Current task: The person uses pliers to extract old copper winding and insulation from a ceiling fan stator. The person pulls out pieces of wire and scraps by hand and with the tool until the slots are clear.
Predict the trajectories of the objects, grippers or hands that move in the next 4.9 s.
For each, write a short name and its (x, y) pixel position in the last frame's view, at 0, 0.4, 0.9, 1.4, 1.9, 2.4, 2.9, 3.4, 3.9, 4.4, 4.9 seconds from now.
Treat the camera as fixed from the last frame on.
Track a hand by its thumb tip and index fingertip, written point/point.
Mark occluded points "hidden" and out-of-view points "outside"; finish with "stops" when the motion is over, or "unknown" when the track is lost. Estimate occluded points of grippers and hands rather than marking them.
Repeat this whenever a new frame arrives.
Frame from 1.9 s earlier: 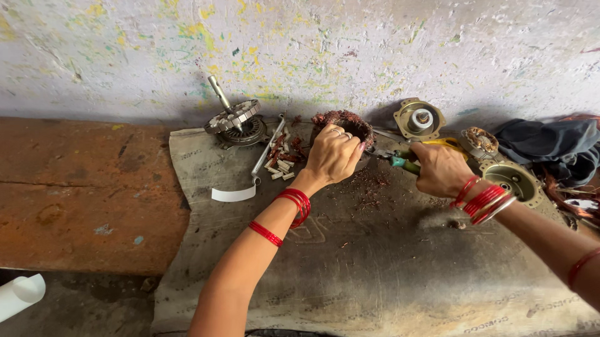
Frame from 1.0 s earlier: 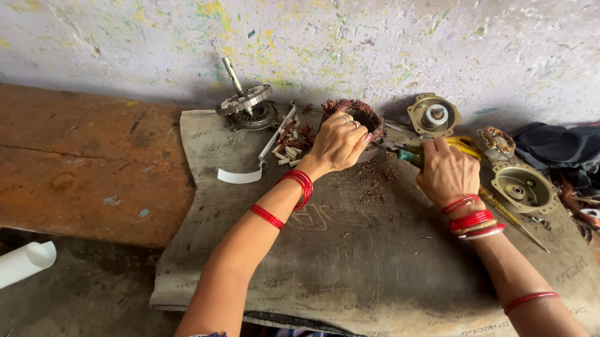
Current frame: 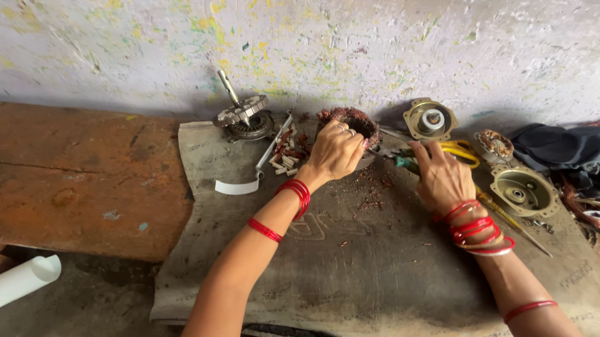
left hand: (364, 141)/(357, 148) (361, 142)/(353, 150) (347, 132)/(355, 126) (307, 108)/(317, 91) (320, 117)/(325, 115) (363, 155)/(354, 144) (355, 138)/(358, 135) (346, 134)/(357, 126) (347, 133)/(355, 124) (358, 142)/(353, 141) (353, 142)/(350, 147)
right hand: (429, 176)/(416, 145) (432, 173)/(423, 134) (418, 184)/(406, 142) (417, 182)/(408, 141) (414, 181)/(408, 143) (421, 183)/(410, 143) (422, 183)/(411, 142) (420, 184)/(409, 143) (421, 184)/(410, 143) (419, 176)/(421, 131) (431, 163)/(422, 121)

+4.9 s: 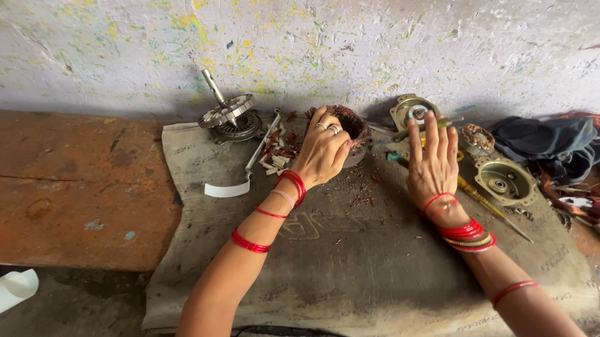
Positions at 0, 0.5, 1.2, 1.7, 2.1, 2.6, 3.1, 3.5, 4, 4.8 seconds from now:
green-handled cutting pliers: (401, 145) (397, 141) (398, 127) (396, 130) (397, 148) (397, 144) (393, 123) (389, 113) (399, 137) (414, 126)
left hand: (347, 141)/(344, 146) (352, 145)/(343, 150) (368, 163)/(344, 148) (369, 164)/(346, 148) (367, 162)/(347, 149) (367, 160)/(343, 151) (367, 161)/(342, 151) (366, 163)/(341, 150) (364, 159)/(343, 149) (369, 148)/(352, 143)
right hand: (423, 158)/(414, 118) (417, 147)/(407, 113) (415, 123)/(402, 112) (418, 119)/(409, 113) (423, 145)/(409, 131) (422, 154)/(409, 134) (421, 115)/(414, 119) (415, 103)/(411, 110) (417, 156)/(399, 143) (404, 130)/(414, 126)

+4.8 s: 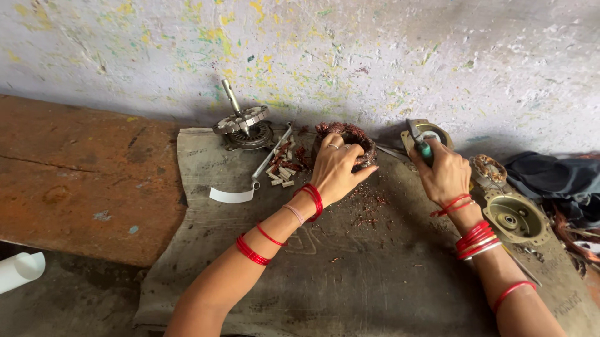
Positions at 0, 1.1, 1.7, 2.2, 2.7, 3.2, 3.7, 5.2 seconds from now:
green-handled cutting pliers: (423, 148) (412, 153) (410, 151) (397, 151) (391, 149) (390, 152) (383, 148) (360, 124)
left hand: (375, 166)/(359, 159) (350, 152)/(343, 166) (373, 177)/(382, 137) (373, 167)/(376, 145) (378, 165)/(378, 141) (348, 151)/(348, 122) (350, 145)/(353, 136) (345, 147)/(349, 145)
right hand: (412, 151)/(423, 148) (436, 157)/(415, 125) (413, 162)/(407, 124) (453, 155)/(440, 104) (421, 160)/(451, 87) (414, 154)/(417, 93) (409, 132)/(398, 110) (358, 77)/(348, 79)

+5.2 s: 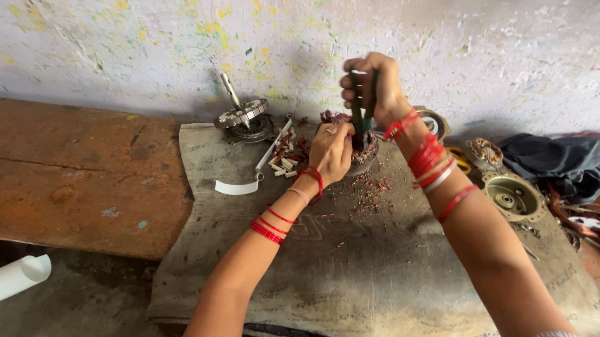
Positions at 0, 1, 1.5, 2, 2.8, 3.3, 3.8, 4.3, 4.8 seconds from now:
green-handled cutting pliers: (362, 112) (383, 180) (387, 166) (377, 117) (366, 116) (383, 166) (385, 180) (385, 118) (367, 107)
left hand: (347, 136)/(351, 134) (351, 135)/(352, 139) (356, 140)/(351, 148) (355, 143)/(353, 149) (355, 138)/(352, 153) (355, 136)/(349, 156) (357, 137)/(352, 154) stops
right hand: (359, 66)/(349, 68) (384, 211)/(423, 168) (392, 190)/(413, 138) (389, 79)/(379, 73) (367, 67)/(367, 70) (388, 179)/(405, 152) (388, 204)/(408, 187) (399, 78)/(399, 75) (359, 69)/(358, 69)

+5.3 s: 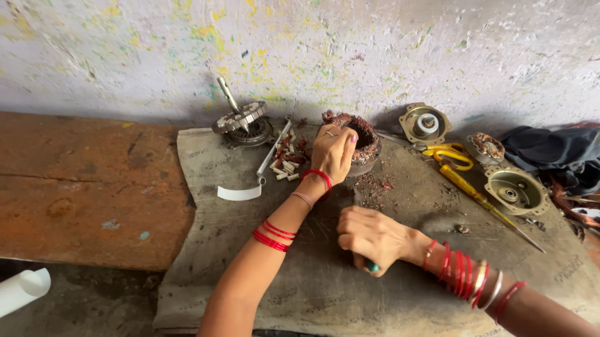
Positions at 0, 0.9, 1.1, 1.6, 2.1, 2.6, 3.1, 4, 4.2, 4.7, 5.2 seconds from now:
green-handled cutting pliers: (363, 234) (430, 141) (416, 133) (398, 157) (394, 148) (380, 125) (357, 106) (380, 125) (390, 147) (393, 175) (391, 152)
left hand: (351, 134)/(355, 141) (364, 141)/(356, 151) (366, 143)/(355, 153) (363, 142)/(355, 152) (361, 144)/(356, 151) (358, 147)/(355, 150) (357, 147)/(354, 147) (359, 146)/(357, 145) (361, 142)/(354, 154) (365, 143)/(359, 147) (361, 143)/(356, 153)
right hand: (351, 250)/(345, 242) (449, 148)/(474, 98) (436, 150)/(474, 86) (400, 180)/(435, 121) (399, 173)/(411, 115) (386, 105)/(379, 87) (342, 65)/(341, 73) (383, 104)/(383, 90) (398, 152)/(402, 123) (388, 198)/(415, 158) (401, 157)/(402, 125)

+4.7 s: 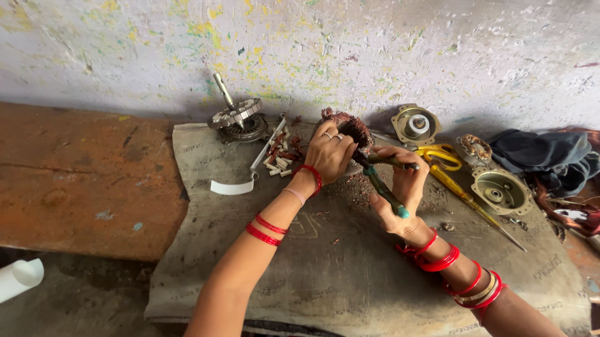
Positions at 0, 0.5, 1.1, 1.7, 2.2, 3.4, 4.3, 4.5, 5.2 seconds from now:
green-handled cutting pliers: (379, 171) (378, 149) (350, 109) (365, 120) (368, 181) (363, 110) (390, 161) (393, 163) (386, 158)
left hand: (355, 141)/(349, 145) (351, 141)/(346, 151) (348, 145)/(346, 149) (349, 139)/(345, 157) stops
right hand: (374, 194)/(400, 156) (387, 154)/(388, 124) (341, 69)/(336, 80) (368, 95)/(369, 86) (365, 213)/(390, 187) (366, 68)/(369, 74) (403, 168)/(438, 134) (411, 176)/(451, 131) (399, 177)/(428, 127)

